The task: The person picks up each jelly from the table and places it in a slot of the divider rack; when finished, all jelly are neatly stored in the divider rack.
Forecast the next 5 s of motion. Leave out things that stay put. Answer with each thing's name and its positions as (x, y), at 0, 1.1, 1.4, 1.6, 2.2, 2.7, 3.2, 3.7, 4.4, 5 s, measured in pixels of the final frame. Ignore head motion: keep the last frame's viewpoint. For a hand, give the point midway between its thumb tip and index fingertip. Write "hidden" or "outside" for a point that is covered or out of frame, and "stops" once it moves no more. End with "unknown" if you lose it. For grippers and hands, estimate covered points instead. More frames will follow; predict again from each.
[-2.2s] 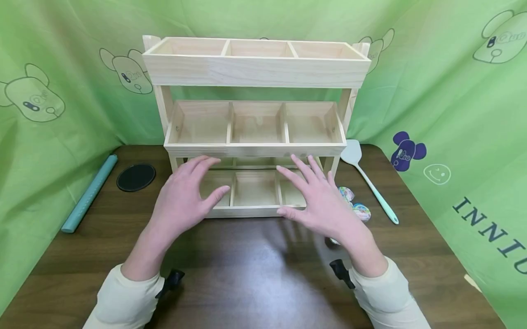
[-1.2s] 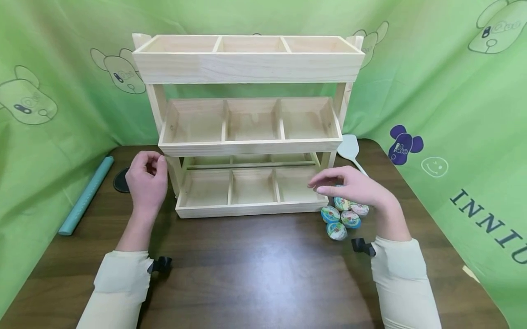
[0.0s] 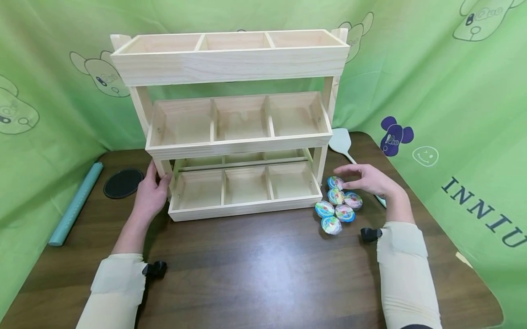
jelly cup with colorful lid: (335, 183) (336, 182) (337, 181) (340, 180) (337, 181) (326, 187) (309, 187) (280, 188) (255, 182) (234, 184)
left hand: (164, 163) (164, 163) (164, 163) (164, 163) (164, 163) (165, 165) (173, 178) (176, 182) stops
right hand: (343, 180) (340, 184) (342, 182) (344, 180) (341, 182) (330, 188) (312, 189) (282, 190) (257, 185) (236, 186)

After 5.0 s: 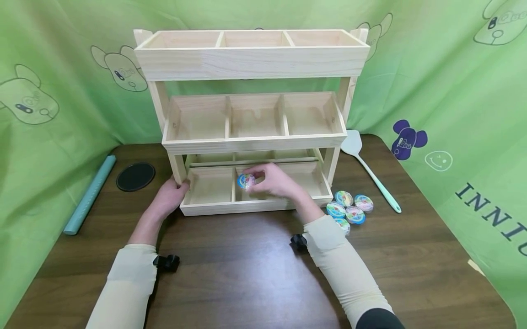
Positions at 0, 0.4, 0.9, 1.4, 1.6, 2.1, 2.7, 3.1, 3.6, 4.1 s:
jelly cup with colorful lid: (246, 182) (237, 180) (228, 179) (222, 179) (219, 179) (211, 180) (203, 182) stops
right hand: (248, 184) (239, 183) (230, 180) (223, 181) (220, 180) (212, 181) (204, 183) (202, 182) stops

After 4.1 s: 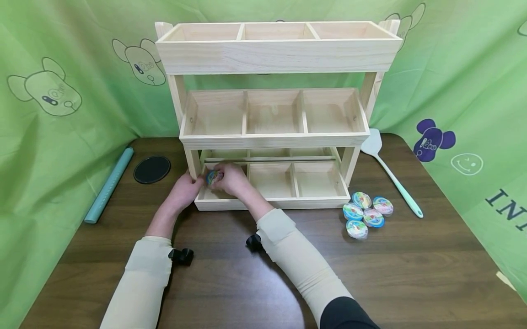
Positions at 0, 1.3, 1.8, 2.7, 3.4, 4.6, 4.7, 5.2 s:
right hand: (213, 179) (229, 173) (250, 182) (297, 185) (334, 188) (395, 194) (396, 195) (392, 205)

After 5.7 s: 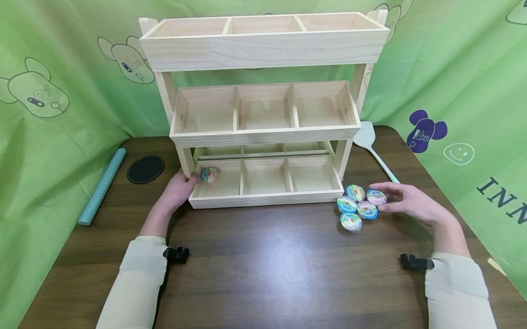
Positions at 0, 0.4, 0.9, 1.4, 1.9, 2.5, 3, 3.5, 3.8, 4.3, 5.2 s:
jelly cup with colorful lid: (376, 197) (376, 198) (384, 191) (378, 184) (353, 181) (318, 178) (292, 179) (268, 178) (258, 179) (249, 178) (226, 180)
right hand: (380, 199) (380, 198) (388, 191) (381, 183) (356, 181) (321, 178) (294, 181) (269, 180) (259, 180) (249, 179) (225, 183)

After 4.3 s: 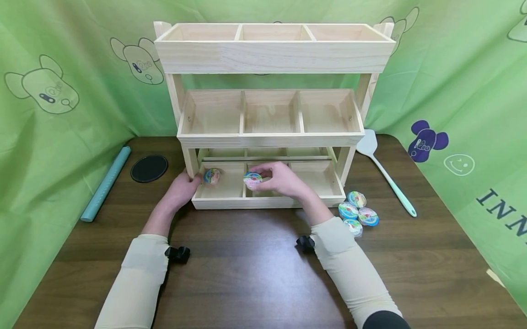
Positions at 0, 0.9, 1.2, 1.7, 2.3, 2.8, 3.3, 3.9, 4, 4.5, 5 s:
jelly cup with colorful lid: (253, 180) (230, 182) (227, 182) (225, 183) (221, 186) stops
right hand: (253, 181) (229, 184) (227, 184) (225, 185) (221, 189) (220, 189) (224, 182) (250, 189) (256, 190) (287, 196) (322, 198)

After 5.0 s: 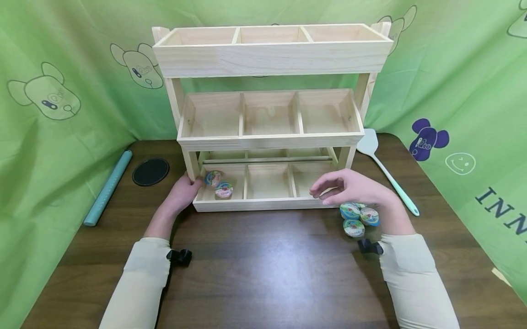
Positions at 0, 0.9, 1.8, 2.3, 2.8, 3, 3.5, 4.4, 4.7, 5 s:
yellow jelly cup with colorful lid: (358, 199) (358, 199) (358, 195) (358, 194) (359, 187) (361, 187) (355, 188) (318, 184) (304, 180) (295, 180)
right hand: (322, 198) (367, 191) (362, 196) (362, 196) (364, 189) (365, 186) (361, 189) (322, 185) (306, 182) (297, 181)

